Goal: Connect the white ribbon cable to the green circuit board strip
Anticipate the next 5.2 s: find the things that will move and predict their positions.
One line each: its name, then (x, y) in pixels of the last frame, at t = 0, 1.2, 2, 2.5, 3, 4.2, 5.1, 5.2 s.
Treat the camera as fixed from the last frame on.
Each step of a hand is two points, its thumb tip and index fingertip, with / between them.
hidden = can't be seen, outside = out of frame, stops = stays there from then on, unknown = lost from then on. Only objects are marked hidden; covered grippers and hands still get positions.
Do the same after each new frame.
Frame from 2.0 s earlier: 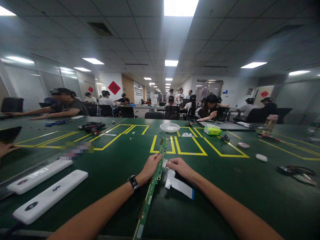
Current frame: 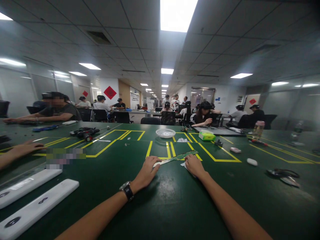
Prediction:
green circuit board strip: (176, 158) (176, 157) (174, 156) (169, 163) (166, 177) (160, 173) (158, 185) (157, 184)
white ribbon cable: (184, 165) (183, 162) (188, 165) (191, 162) (191, 162) (191, 162) (173, 172) (172, 173)
left hand: (159, 165)/(163, 162) (162, 170)/(164, 167) (159, 172)/(159, 166) (161, 170)/(162, 170) (169, 187)/(172, 189) (158, 161)/(158, 162) (154, 159)/(147, 152) (154, 158)/(145, 152)
right hand: (186, 161)/(185, 161) (186, 162)/(185, 160) (191, 160)/(191, 160) (172, 167)/(172, 169) (177, 183)/(174, 185) (163, 178)/(158, 171) (174, 169)/(174, 167) (173, 170)/(172, 167)

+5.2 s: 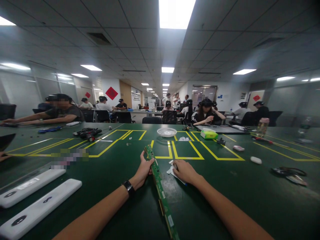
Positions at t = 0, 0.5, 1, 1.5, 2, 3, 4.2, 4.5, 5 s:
green circuit board strip: (158, 183) (155, 182) (155, 184) (154, 186) (151, 186) (153, 188) (153, 189) (154, 188) (166, 171)
white ribbon cable: (173, 172) (173, 173) (175, 182) (175, 183) (171, 192) (170, 191) (175, 187) (176, 187) (188, 173)
left hand: (154, 157)/(146, 152) (158, 158)/(159, 159) (158, 159)/(160, 158) (160, 160)/(160, 160) (157, 157)/(158, 161) (158, 158)/(160, 156) (160, 161)/(163, 160) (160, 160)/(162, 160) (152, 154)/(153, 152)
right hand: (174, 169)/(173, 166) (172, 167)/(175, 164) (170, 171)/(167, 164) (167, 168)/(168, 171) (163, 171)/(166, 174) (162, 169)/(166, 174) (162, 169)/(165, 175) (162, 169)/(165, 175) (181, 156)/(181, 162)

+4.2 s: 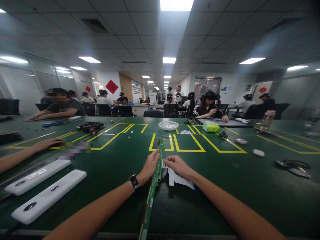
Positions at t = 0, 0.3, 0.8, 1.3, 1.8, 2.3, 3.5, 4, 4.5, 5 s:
green circuit board strip: (155, 180) (156, 179) (168, 163) (178, 152) (174, 155) (175, 154) (182, 152) (183, 153) (183, 152) (186, 155)
white ribbon cable: (177, 179) (178, 178) (189, 165) (188, 158) (187, 158) (189, 156) hidden hidden hidden hidden
left hand: (162, 153)/(164, 152) (162, 153)/(164, 153) (154, 147)/(155, 145) (159, 153)/(161, 149) (158, 152)/(161, 149) (160, 155)/(163, 153) (162, 160)/(166, 157) (164, 162)/(167, 159) stops
right hand: (164, 161)/(167, 167) (164, 161)/(167, 166) (183, 149)/(183, 154) (189, 153)/(191, 153) (187, 154)/(186, 152) (189, 152)/(189, 151) (192, 151)/(194, 150) (194, 152)/(195, 150) (193, 152)/(195, 150) (195, 150)/(198, 151)

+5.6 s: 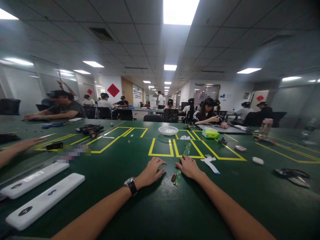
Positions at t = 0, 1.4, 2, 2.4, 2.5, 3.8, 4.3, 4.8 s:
green circuit board strip: (182, 163) (165, 168) (169, 182) (165, 177) (163, 176) (152, 182) stops
white ribbon cable: (210, 163) (210, 163) (202, 157) (180, 159) (182, 163) (185, 166) (179, 180) (171, 191)
left hand: (164, 169)/(168, 165) (160, 161)/(162, 161) (155, 156)/(152, 150) (150, 154)/(143, 146) (149, 152)/(142, 147) (160, 156)/(165, 162) (158, 153)/(161, 161) (160, 155)/(160, 163)
right hand: (176, 162)/(179, 161) (166, 170)/(164, 167) (187, 160)/(192, 161) (180, 162)/(179, 159) (183, 160)/(183, 156) (183, 162)/(185, 160) (171, 161)/(174, 165) (163, 170)/(166, 177)

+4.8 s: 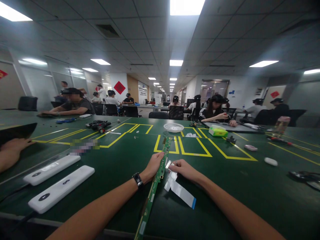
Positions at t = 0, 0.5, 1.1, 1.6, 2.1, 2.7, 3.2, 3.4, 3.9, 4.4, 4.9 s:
green circuit board strip: (157, 180) (157, 180) (158, 182) (159, 183) (162, 176) (186, 153) (186, 152) (183, 154) (188, 153) stops
white ribbon cable: (178, 188) (177, 186) (180, 185) (182, 185) (183, 180) (198, 161) (197, 158) (195, 160) (199, 158) stops
left hand: (166, 152)/(165, 159) (164, 151)/(165, 158) (166, 153)/(166, 159) (169, 157)/(169, 162) (166, 152)/(171, 159) (161, 152)/(163, 150) (161, 151)/(164, 151) (163, 154)/(165, 153) (166, 158)/(168, 156) (167, 162)/(170, 158) (168, 167)/(172, 163)
right hand: (169, 167)/(172, 174) (170, 165)/(171, 172) (169, 164)/(171, 171) (169, 166)/(172, 173) (171, 161)/(173, 169) (199, 155)/(200, 155) (200, 154)/(201, 156) (197, 155)/(197, 154) (201, 154)/(201, 155) stops

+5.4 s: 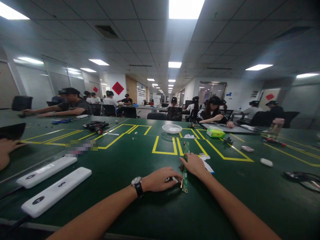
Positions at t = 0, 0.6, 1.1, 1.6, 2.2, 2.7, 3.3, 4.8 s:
green circuit board strip: (186, 165) (180, 163) (182, 166) (177, 168) (169, 174) (163, 179) (161, 181) (157, 180)
white ribbon cable: (206, 163) (206, 163) (206, 163) (206, 163) (206, 163) (200, 158) (179, 163) (179, 183)
left hand: (178, 182)/(184, 180) (167, 166)/(170, 156) (168, 169)/(170, 161) (166, 163)/(168, 157) (159, 153)/(156, 147) (159, 155)/(161, 152) (164, 155)/(164, 156) (162, 154)/(164, 157)
right hand: (181, 158)/(185, 157) (184, 168)/(179, 158) (179, 164)/(178, 160) (177, 169)/(174, 161) (163, 170)/(163, 159) (197, 158)/(202, 160) (179, 164)/(181, 160) (169, 163)/(168, 167)

